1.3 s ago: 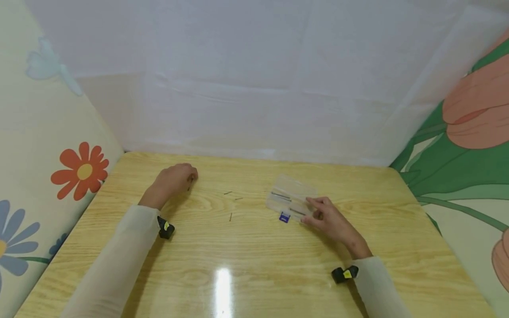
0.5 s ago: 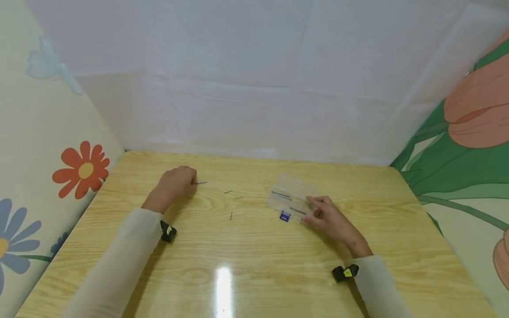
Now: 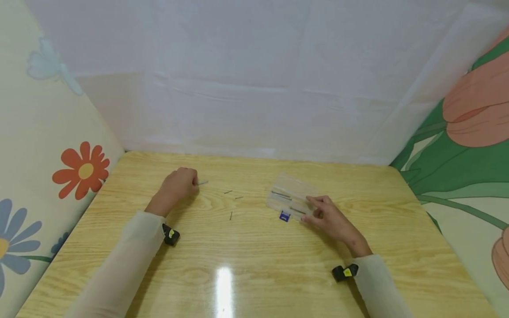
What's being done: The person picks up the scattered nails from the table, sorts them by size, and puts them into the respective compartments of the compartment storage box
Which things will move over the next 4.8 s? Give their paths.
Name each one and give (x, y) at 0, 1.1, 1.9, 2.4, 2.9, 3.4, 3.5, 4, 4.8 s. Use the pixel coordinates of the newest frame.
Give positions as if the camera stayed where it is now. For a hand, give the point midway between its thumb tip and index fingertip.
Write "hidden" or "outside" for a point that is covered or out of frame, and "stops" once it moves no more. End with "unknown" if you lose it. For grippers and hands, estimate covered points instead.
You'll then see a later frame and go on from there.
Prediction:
small dark nail: (203, 183) (243, 190) (276, 203) (293, 209) (300, 210) hidden hidden hidden hidden
left hand: (186, 187) (230, 192) (261, 203) (278, 208) (286, 209) (281, 204) (277, 203) (240, 197) (223, 198)

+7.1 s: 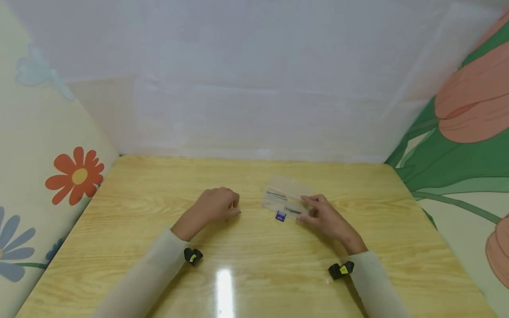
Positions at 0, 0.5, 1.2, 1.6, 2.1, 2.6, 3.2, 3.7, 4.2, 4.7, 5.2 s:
left hand: (227, 210) (214, 219) (212, 216) (210, 215) (218, 214) (232, 209) (246, 203) (255, 202) (257, 201) stops

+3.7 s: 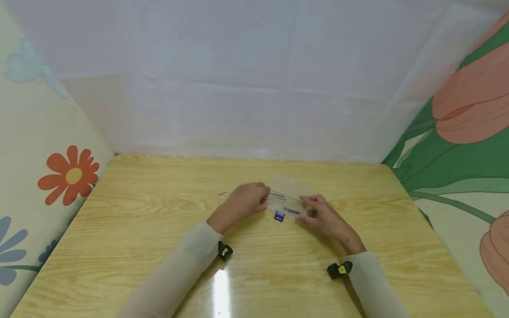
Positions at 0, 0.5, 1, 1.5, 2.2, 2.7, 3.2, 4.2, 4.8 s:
left hand: (253, 202) (256, 201) (256, 202) (258, 200) (240, 198) (221, 193) (212, 194) stops

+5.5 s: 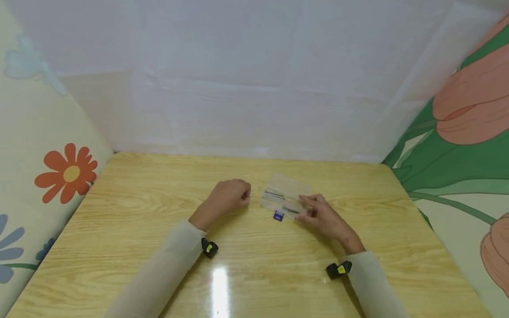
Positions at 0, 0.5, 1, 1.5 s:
left hand: (234, 198) (249, 198) stops

